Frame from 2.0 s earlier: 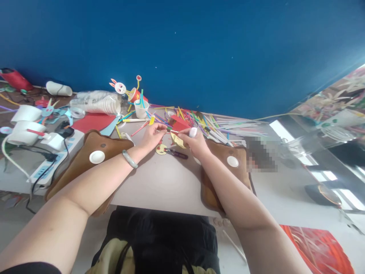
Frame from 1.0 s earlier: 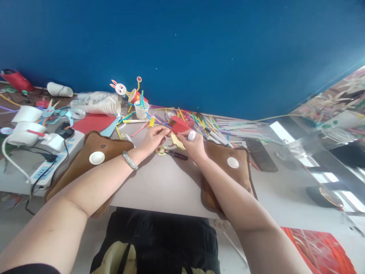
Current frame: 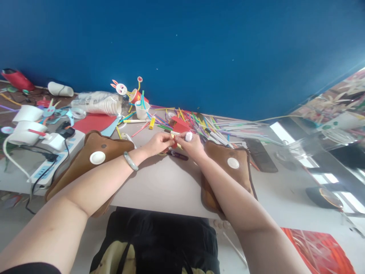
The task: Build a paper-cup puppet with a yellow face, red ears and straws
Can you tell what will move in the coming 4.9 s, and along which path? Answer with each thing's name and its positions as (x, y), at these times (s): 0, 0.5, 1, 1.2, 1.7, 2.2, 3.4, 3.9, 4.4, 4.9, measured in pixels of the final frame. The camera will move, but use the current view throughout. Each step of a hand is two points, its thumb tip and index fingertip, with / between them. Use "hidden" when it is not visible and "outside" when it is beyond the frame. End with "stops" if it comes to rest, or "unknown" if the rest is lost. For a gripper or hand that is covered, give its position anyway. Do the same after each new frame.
left hand: (176, 142)/(174, 147) (170, 137)/(166, 144) (166, 148)/(174, 149) (166, 146)/(173, 146) (171, 147)/(174, 149) (167, 146)/(172, 149) (163, 147)/(172, 147) stops
right hand: (175, 138)/(177, 141) (178, 145)/(180, 146) (179, 140)/(181, 142) (182, 139)/(185, 142) (180, 138)/(182, 141) (177, 139)/(177, 142) (181, 141)/(182, 141) (177, 144)/(178, 143) (178, 144)/(179, 144) (180, 140)/(181, 140)

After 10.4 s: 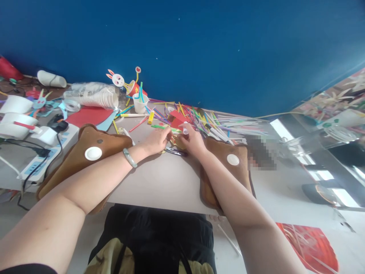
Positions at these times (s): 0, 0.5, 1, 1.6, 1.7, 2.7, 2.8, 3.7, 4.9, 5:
green straw: (164, 128) (170, 129) (170, 129) (171, 129) (171, 129) (174, 130) stops
left hand: (163, 139)/(172, 137) (168, 135)/(169, 138) (168, 136)/(168, 136) (168, 137)/(169, 136) (168, 137)/(168, 137) (175, 132)/(173, 134) (174, 132)/(171, 134) (173, 130)/(170, 132) stops
right hand: (181, 137)/(178, 127) (175, 142)/(173, 129) (178, 141)/(173, 128) (177, 141)/(173, 128) (177, 141)/(173, 128) (176, 135)/(182, 125) stops

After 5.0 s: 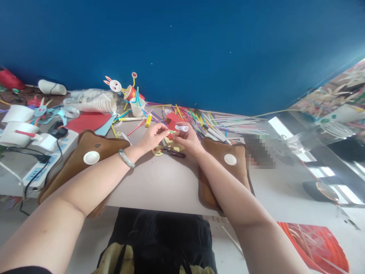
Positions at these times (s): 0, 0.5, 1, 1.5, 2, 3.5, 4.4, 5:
right hand: (173, 138)/(177, 126) (172, 137)/(179, 124) (174, 137)/(178, 123) (174, 137)/(178, 123) (180, 134)/(181, 122) (173, 137)/(178, 124) stops

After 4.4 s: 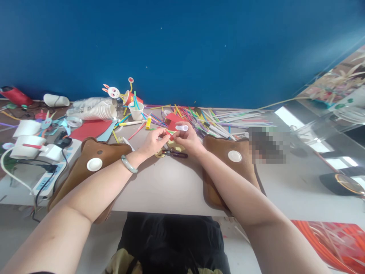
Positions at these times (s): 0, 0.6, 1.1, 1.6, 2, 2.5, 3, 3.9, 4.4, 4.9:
small white glue bottle: (182, 128) (183, 128) (183, 129) (183, 128) (182, 129) (183, 128) (185, 128) (184, 128) (187, 127) (190, 126)
green straw: (171, 132) (170, 132) (170, 132) (170, 133) (170, 133) (169, 134) (161, 132) (161, 133) (163, 133) (164, 132)
yellow paper face with red ears: (160, 155) (160, 155) (160, 155) (160, 155) (160, 155) (160, 155) (160, 155) (160, 155) (158, 149) (162, 144)
left hand: (170, 135)/(167, 140) (169, 135)/(166, 139) (170, 136)/(167, 140) (170, 135)/(167, 140) (170, 135)/(167, 140) (171, 138)/(169, 140) (156, 148)/(149, 145) (155, 152)/(155, 144) (158, 141)/(159, 134) (163, 143)/(163, 130)
right hand: (174, 139)/(177, 125) (174, 140)/(177, 125) (174, 140)/(177, 126) (173, 139)/(177, 126) (174, 140)/(177, 126) (172, 138)/(177, 125) (173, 137)/(179, 125) (174, 136)/(178, 125) (175, 134)/(182, 123) (177, 132)/(185, 123)

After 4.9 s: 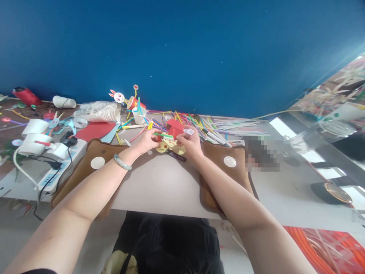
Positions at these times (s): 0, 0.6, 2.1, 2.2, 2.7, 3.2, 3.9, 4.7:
left hand: (163, 146)/(163, 134) (174, 141)/(171, 140) (170, 138)/(164, 140) stops

